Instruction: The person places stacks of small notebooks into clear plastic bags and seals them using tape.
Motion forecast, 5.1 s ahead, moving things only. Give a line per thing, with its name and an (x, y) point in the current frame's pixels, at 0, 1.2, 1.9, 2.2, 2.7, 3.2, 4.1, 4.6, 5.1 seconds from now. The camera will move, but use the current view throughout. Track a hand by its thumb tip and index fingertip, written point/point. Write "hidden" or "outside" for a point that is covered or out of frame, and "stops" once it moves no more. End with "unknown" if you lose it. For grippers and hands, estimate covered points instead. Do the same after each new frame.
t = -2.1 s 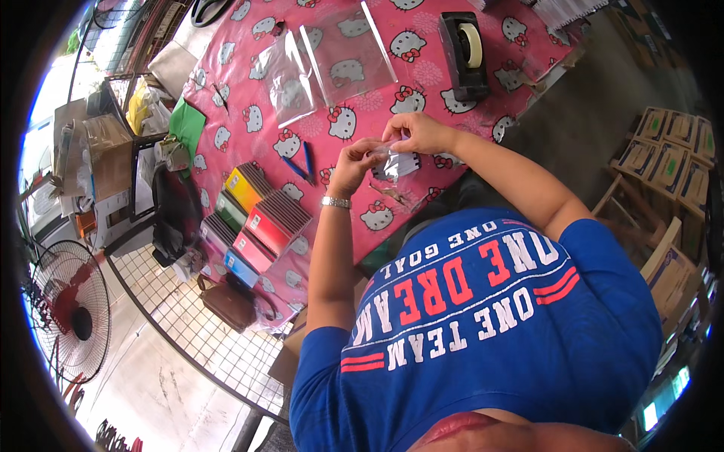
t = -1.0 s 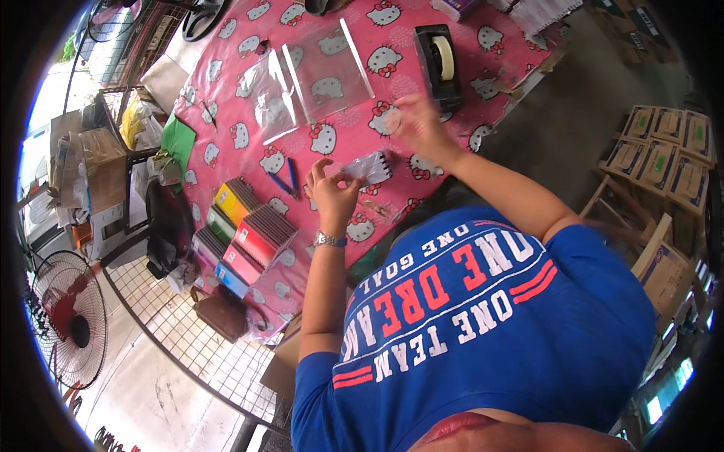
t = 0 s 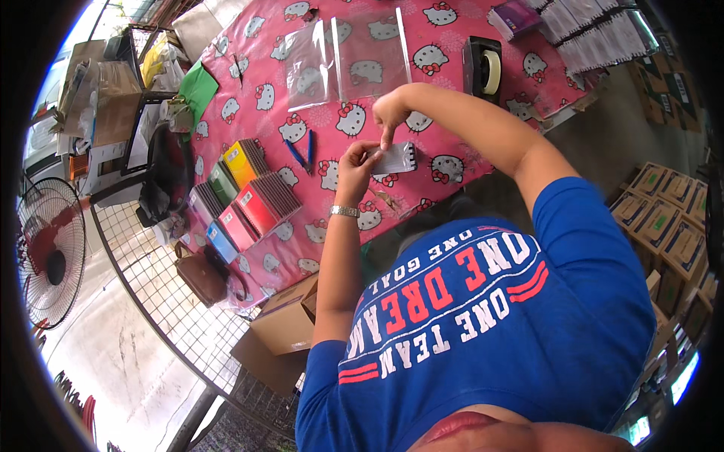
plastic-wrapped notebook pack with purple cover: (393, 158) (519, 14) stops
green spiral notebooks: (223, 184) (223, 184) (223, 184) (223, 184) (229, 184) (222, 181) (208, 203) (188, 210) (186, 230)
purple spiral notebook: (203, 205) (203, 205) (203, 205) (203, 205) (214, 204) (213, 205) (191, 214) (178, 220) (199, 199)
left hand: (380, 156)/(379, 148) (370, 193)/(373, 187) (304, 219)/(306, 211) (205, 231)/(204, 228) (215, 207)/(211, 207) (214, 207)/(206, 206) (211, 208)/(200, 204) (195, 217)/(197, 213) (187, 239)/(187, 232)
right hand: (389, 154)/(396, 129) (536, 10)/(544, 30) (373, 24)/(389, 8) (239, 140)/(240, 134) (237, 175)/(237, 158) (225, 165)/(228, 158) (216, 211)/(220, 199) (197, 213)/(197, 199) (217, 202)/(213, 184)

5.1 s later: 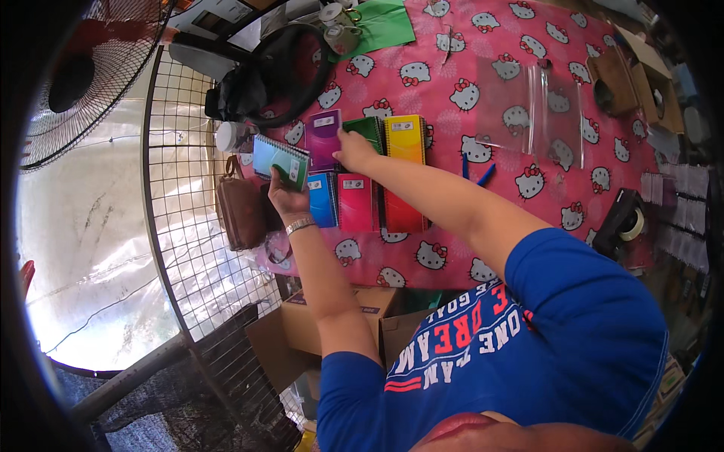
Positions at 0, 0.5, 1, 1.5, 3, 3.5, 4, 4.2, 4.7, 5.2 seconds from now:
green spiral notebooks: (281, 162) (265, 200) (333, 172) (347, 144) (391, 140) (374, 263) (358, 253) (381, 270) hidden hidden
purple spiral notebook: (324, 139) (314, 146) (314, 146) (311, 148) hidden hidden hidden hidden hidden hidden
yellow spiral notebooks: (405, 139) (408, 141) (400, 139) (387, 110) (368, 166) (355, 284) (348, 277) (346, 284) hidden hidden
red spiral notebooks: (405, 214) (405, 214) (405, 214) (405, 214) (405, 214) (398, 206) (356, 238) (339, 251) (354, 299) (453, 214)
pink spiral notebooks: (355, 202) (355, 202) (355, 202) (355, 202) (355, 202) (355, 202) (351, 204) (369, 256) (354, 276) (443, 206)
stack of spiral notebooks with blue cover: hidden hidden hidden hidden hidden hidden hidden hidden (328, 190) (468, 241)
left hand: (271, 170)/(276, 163) (262, 202)/(266, 194) (316, 173)/(320, 168) (329, 143)/(335, 138) (347, 171)/(335, 158) (356, 281)/(353, 268) (346, 273)/(344, 262) (330, 288)/(338, 264) (350, 305)/(350, 287) (455, 251)/(453, 228)
right hand: (335, 154)/(339, 132) (412, 136)/(424, 119) (402, 112)/(412, 101) (394, 104)/(394, 86) (381, 162)/(383, 138) (396, 189)/(401, 164) (355, 186)/(360, 158) (330, 237)/(309, 199) (325, 180)/(333, 169) (480, 252)/(481, 202)

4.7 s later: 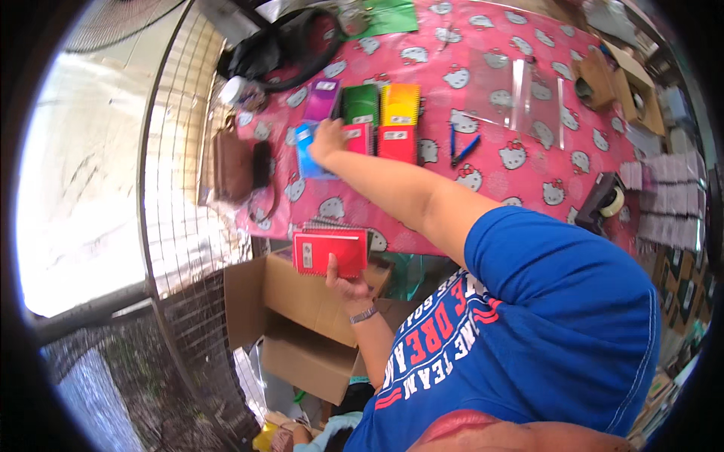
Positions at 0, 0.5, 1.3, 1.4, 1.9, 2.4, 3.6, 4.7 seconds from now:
red spiral notebooks: (330, 253) (419, 164) hidden hidden hidden hidden hidden hidden
pink spiral notebooks: (333, 232) (423, 158) hidden hidden hidden hidden hidden hidden
stack of spiral notebooks with blue cover: (316, 151) (447, 196) (499, 194) (499, 195) (519, 200) (559, 211) (501, 196) (508, 190)
clear plastic bag: hidden hidden hidden hidden (548, 112) (534, 106) (520, 225) (528, 210)
left hand: (326, 259)/(328, 246) (435, 203)/(432, 188) (500, 204)/(496, 176) (497, 206)/(492, 177) (498, 199)/(509, 174) (521, 125)/(518, 126) (493, 268)/(498, 253) (484, 201)/(485, 201)
right hand: (314, 142)/(322, 132) (459, 203)/(459, 162) (503, 205)/(520, 180) (510, 209)/(527, 174) (532, 209)/(547, 189) (554, 225)/(575, 209) (516, 187)/(516, 195) (522, 206)/(519, 199)

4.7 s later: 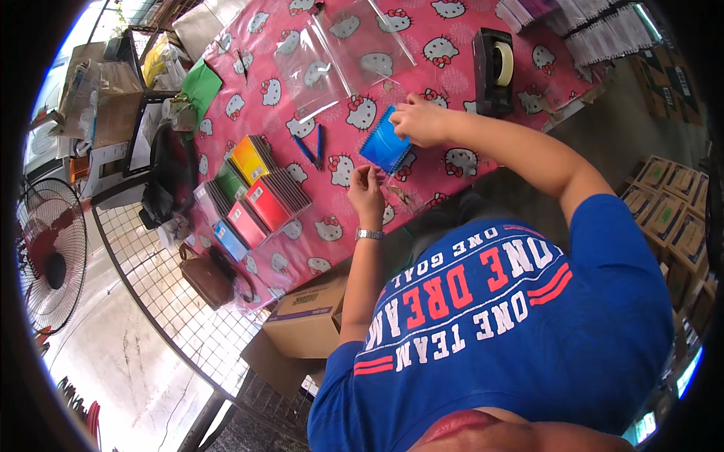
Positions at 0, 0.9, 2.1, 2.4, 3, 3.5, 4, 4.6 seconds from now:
stack of spiral notebooks with blue cover: (387, 141) (392, 147) (389, 133) (388, 137) (387, 137) (386, 142) (402, 132) (406, 129)
clear plastic bag: (398, 160) (359, 117) (393, 119) (389, 130) (388, 129) (384, 139) (403, 138) (412, 126)
left hand: (372, 169)/(373, 168) (389, 149)/(369, 135) (382, 149)/(376, 144) (390, 151)/(378, 139) (395, 158)/(384, 143) (407, 161)/(391, 144) (358, 131)/(369, 144) (372, 128)/(386, 113)
right hand: (413, 145)/(406, 139) (350, 105)/(341, 102) (403, 182)/(388, 149) (499, 103)/(502, 101) (397, 142)/(400, 139) (401, 137)/(394, 121) (419, 137)/(413, 153) (434, 123)/(420, 103)

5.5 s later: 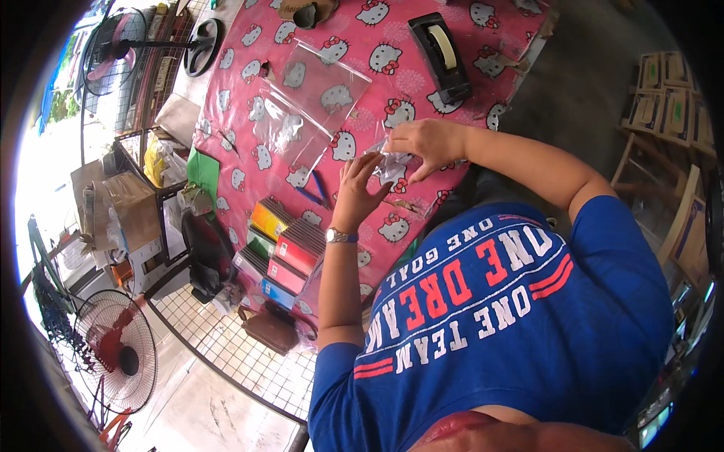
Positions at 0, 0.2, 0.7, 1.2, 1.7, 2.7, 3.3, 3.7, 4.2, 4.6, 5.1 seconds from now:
stack of spiral notebooks with blue cover: (388, 165) (378, 159) (386, 151) (388, 154) (395, 150) (382, 176) (376, 169) (378, 166) (381, 168) (375, 184) (375, 181)
clear plastic bag: (388, 163) (378, 159) (386, 151) (388, 154) (395, 150) (382, 176) (376, 170) (376, 168) (377, 172) (373, 185) (372, 180)
left hand: (381, 180)/(384, 160) (384, 172)/(377, 164) (378, 162)/(368, 158) (380, 162)/(377, 143) (379, 164)/(362, 143) (344, 187)/(343, 176) (338, 185)/(352, 158) (319, 188)/(340, 158) (368, 186)/(347, 185) (385, 190)/(365, 188) (380, 190)/(359, 182)
right hand: (409, 166)/(396, 156) (396, 169)/(395, 157) (457, 79)/(462, 84) (420, 129)/(422, 132) (394, 144)/(401, 126) (398, 139)/(378, 122) (387, 155)/(384, 136) (404, 114)/(393, 101) (387, 189)/(383, 185) (389, 187)/(381, 179) (372, 173)/(364, 167)

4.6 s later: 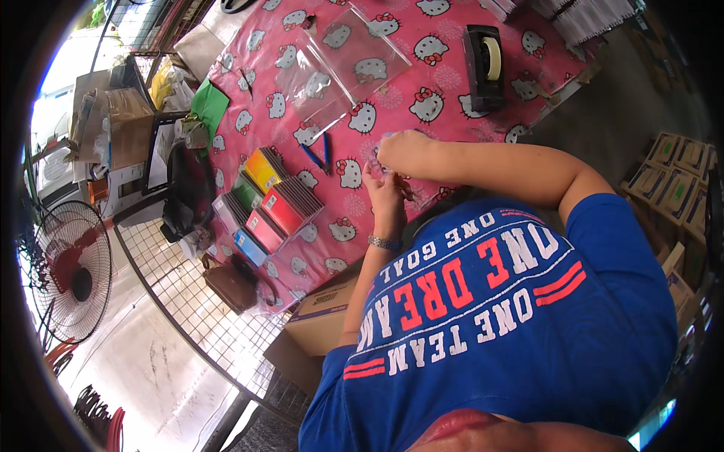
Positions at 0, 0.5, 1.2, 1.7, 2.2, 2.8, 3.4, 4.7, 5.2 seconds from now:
stack of spiral notebooks with blue cover: (386, 162) (387, 158) (398, 155) (396, 153) (397, 150) (401, 153) (403, 153) outside outside
clear plastic bag: (384, 162) (385, 157) (396, 152) (396, 153) (397, 150) (401, 153) (403, 153) outside outside
black tape dispenser: (485, 67) (485, 67) (485, 67) (485, 67) (485, 67) (485, 67) (485, 67) (485, 67) (446, 22)
left hand: (395, 169)/(373, 163) (391, 168)/(370, 154) (386, 146)/(388, 133) (390, 171)/(393, 151) (391, 155)/(384, 150) (389, 150)/(393, 138) (394, 153)/(393, 133) (356, 188)/(358, 180) (237, 244)/(235, 239)
right hand: (400, 167)/(394, 158) (388, 149)/(382, 141) (399, 138)/(392, 133) (417, 171)/(407, 154) (408, 127)/(410, 123) (473, 124)/(471, 124) (405, 143)/(417, 139) (476, 114)/(506, 78) (433, 46)/(456, 20)

